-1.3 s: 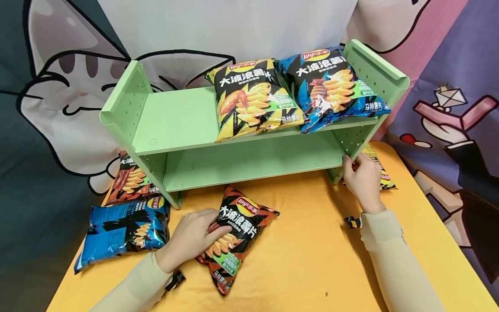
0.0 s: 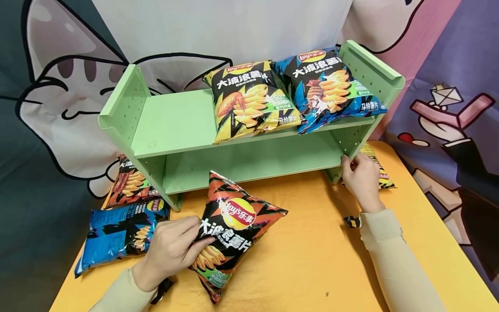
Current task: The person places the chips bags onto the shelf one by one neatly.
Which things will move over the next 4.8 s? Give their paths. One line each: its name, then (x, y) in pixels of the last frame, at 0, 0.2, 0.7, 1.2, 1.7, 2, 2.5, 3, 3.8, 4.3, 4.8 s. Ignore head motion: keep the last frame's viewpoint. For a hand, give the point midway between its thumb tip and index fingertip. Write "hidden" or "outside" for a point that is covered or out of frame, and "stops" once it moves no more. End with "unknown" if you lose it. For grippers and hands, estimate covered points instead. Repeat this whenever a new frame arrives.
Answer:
red and black chips bag: (226, 234) (221, 229) (198, 209) (180, 153) (164, 100) (170, 100) (176, 104) (177, 106) (172, 110) stops
left hand: (203, 243) (197, 236) (171, 212) unknown

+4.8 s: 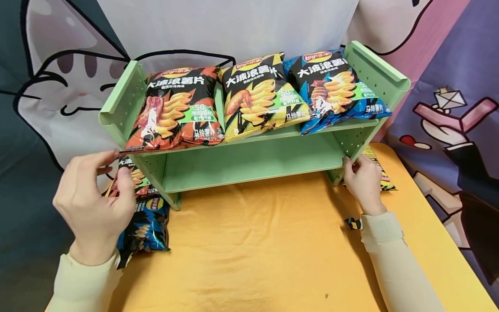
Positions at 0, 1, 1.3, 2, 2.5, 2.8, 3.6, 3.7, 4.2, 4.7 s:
blue and black chips bag: (139, 230) (131, 227) (131, 227) (131, 229) (135, 238) (137, 249) (217, 234) (227, 232) (255, 227) (255, 227)
left hand: (112, 158) (140, 230) (139, 235) (137, 231) (135, 242) (142, 253) (222, 237) (233, 235) (262, 229) (266, 231)

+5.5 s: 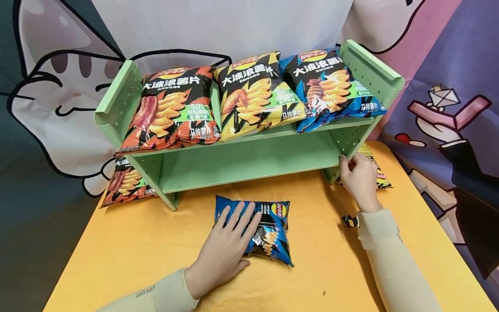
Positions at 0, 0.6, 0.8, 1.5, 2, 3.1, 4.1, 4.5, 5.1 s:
blue and black chips bag: (253, 228) (252, 226) (252, 225) (267, 226) (269, 237) (256, 237) (258, 237) (259, 244) (254, 239)
left hand: (257, 242) (256, 227) (255, 222) (257, 228) (260, 232) (241, 225) (244, 241) (246, 248) (238, 242)

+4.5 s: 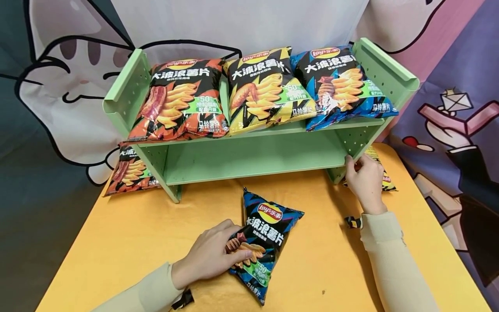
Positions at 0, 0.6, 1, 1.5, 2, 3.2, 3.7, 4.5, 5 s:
blue and black chips bag: (261, 241) (257, 235) (234, 187) (205, 165) (201, 157) stops
left hand: (248, 245) (241, 238) (222, 195) (197, 162) (188, 148) (188, 155) (184, 165) (125, 165) (122, 160)

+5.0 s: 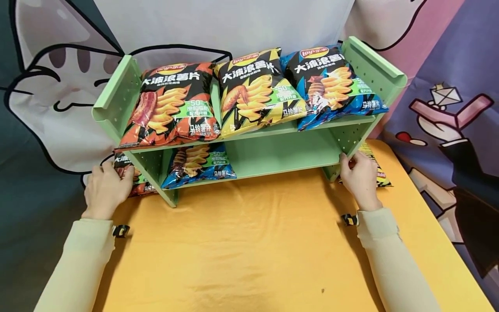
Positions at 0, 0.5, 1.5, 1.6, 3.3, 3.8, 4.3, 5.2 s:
red and black chips bag: (129, 176) (130, 176) (131, 176) (132, 177) hidden hidden (203, 224) (274, 223)

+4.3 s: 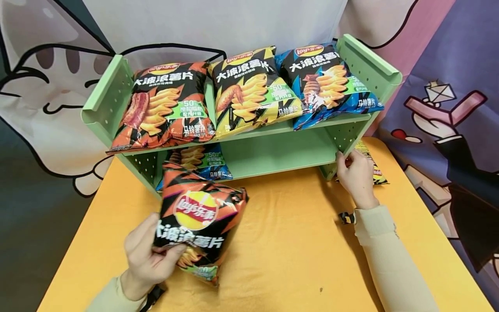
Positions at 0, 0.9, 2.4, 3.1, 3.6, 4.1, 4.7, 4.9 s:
red and black chips bag: (198, 227) (271, 224) stops
left hand: (178, 235) (262, 218) (247, 212) (183, 197) (113, 165) (131, 152) (142, 160) (143, 160)

